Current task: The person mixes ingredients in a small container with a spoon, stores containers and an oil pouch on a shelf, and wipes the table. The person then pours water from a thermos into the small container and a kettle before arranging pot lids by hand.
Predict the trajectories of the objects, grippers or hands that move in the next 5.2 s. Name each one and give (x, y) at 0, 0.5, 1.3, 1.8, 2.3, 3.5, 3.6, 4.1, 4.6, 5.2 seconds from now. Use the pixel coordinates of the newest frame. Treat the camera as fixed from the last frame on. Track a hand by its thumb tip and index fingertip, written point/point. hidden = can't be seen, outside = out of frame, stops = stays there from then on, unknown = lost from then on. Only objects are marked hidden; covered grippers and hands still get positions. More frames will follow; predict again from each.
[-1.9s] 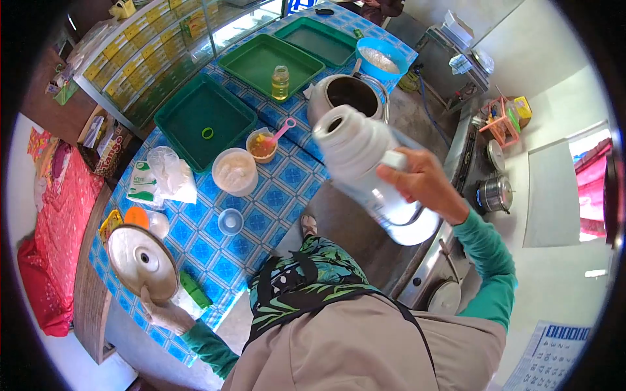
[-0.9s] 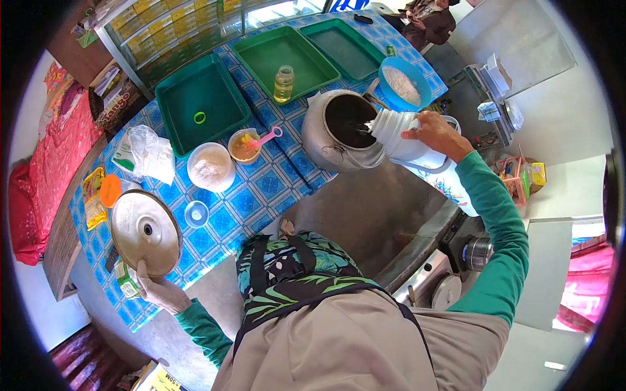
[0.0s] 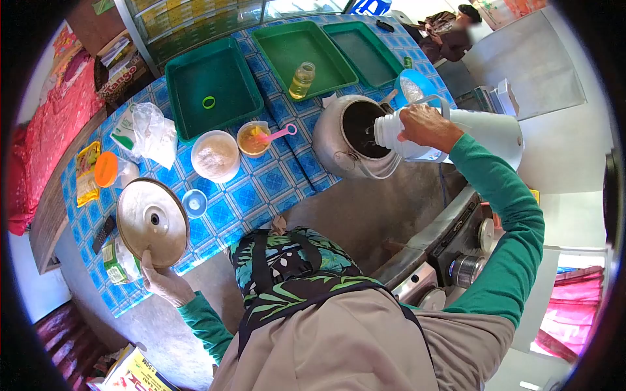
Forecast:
white thermos flask: (458, 137) (454, 115) (474, 124) (448, 153) (440, 214) (361, 286) (347, 292) (278, 335) (260, 353) (224, 350)
round metal kettle lid with black knob: (153, 222) (155, 223) (178, 195) (262, 144) (375, 121) (368, 126) (373, 126) stops
left hand: (149, 259)/(148, 248) (147, 257)/(148, 248) (160, 229)/(163, 221) (223, 165)/(226, 158) (368, 118)/(386, 111) (381, 163)/(387, 151) (380, 163)/(383, 150) (307, 252)/(307, 247) (243, 320)/(242, 316) (146, 328)/(147, 323)
right hand: (404, 138)/(410, 125) (399, 128)/(401, 117) (417, 126)/(421, 115) (427, 132)/(438, 122) (458, 192)/(459, 201) (364, 284)/(359, 292) (346, 298)/(343, 300) (269, 340)/(272, 346) (252, 358)/(251, 358) (235, 380)/(241, 375)

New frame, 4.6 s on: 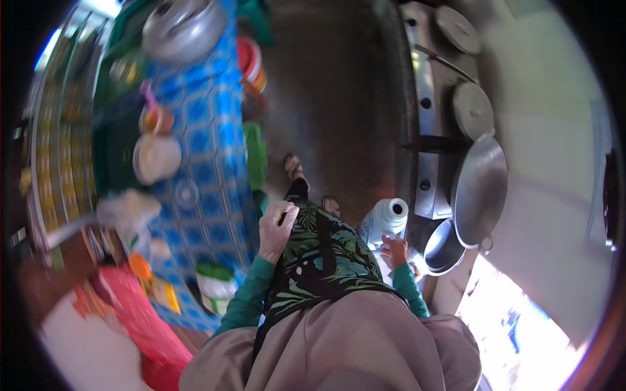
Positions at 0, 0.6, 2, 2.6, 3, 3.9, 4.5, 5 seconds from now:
white thermos flask: (384, 223) (309, 258) (138, 275) (146, 276) (146, 276) hidden hidden hidden
round metal kettle lid with black knob: (174, 14) (174, 14) (174, 14) (174, 14) (174, 14) outside outside outside
aluminium kettle: (184, 27) (184, 27) hidden hidden (176, 28) outside outside outside
left hand: (294, 211)/(290, 209) (267, 317)/(268, 312) (220, 309)/(222, 305) (211, 273)/(216, 273) (205, 186)/(209, 189) outside outside outside
right hand: (382, 235)/(385, 237) (346, 278)/(344, 266) (161, 306)/(152, 289) (219, 88)/(216, 86) outside outside unknown

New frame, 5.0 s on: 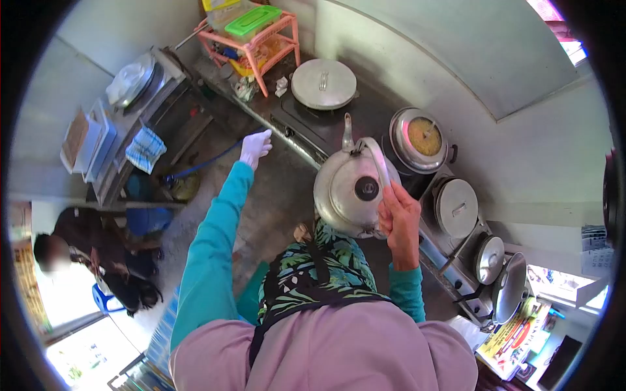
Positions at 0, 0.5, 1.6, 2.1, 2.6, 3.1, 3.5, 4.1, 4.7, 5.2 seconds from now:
round metal kettle lid with black knob: (364, 189) (341, 143) (322, 120) (339, 95) (326, 57) (318, 62) stops
aluminium kettle: (355, 193) (335, 143) (313, 120) (330, 97) (317, 61) (311, 66) (308, 70) stops
aluminium pot with flat strap-handled lid: (324, 84) (324, 84) (324, 85) (285, 85) (235, 101) (222, 82) (217, 81) (174, 114) (139, 126) (136, 118)
left hand: (270, 131)/(269, 138) (288, 75)/(285, 84) (304, 74)/(303, 75) (259, 76)/(261, 76) (205, 98)/(208, 99) (184, 85)/(190, 88) (179, 91)/(187, 92) (142, 134)/(149, 133) (112, 143)/(120, 142) (112, 137)/(118, 135)
right hand: (388, 187)/(380, 180) (359, 129)/(357, 134) (336, 103)/(337, 113) (353, 79)/(353, 86) (339, 44)/(339, 46) (334, 51)/(333, 53) (278, 45)/(272, 53) (197, 52)/(196, 62) (148, 79)/(149, 83) (143, 73)/(145, 75)

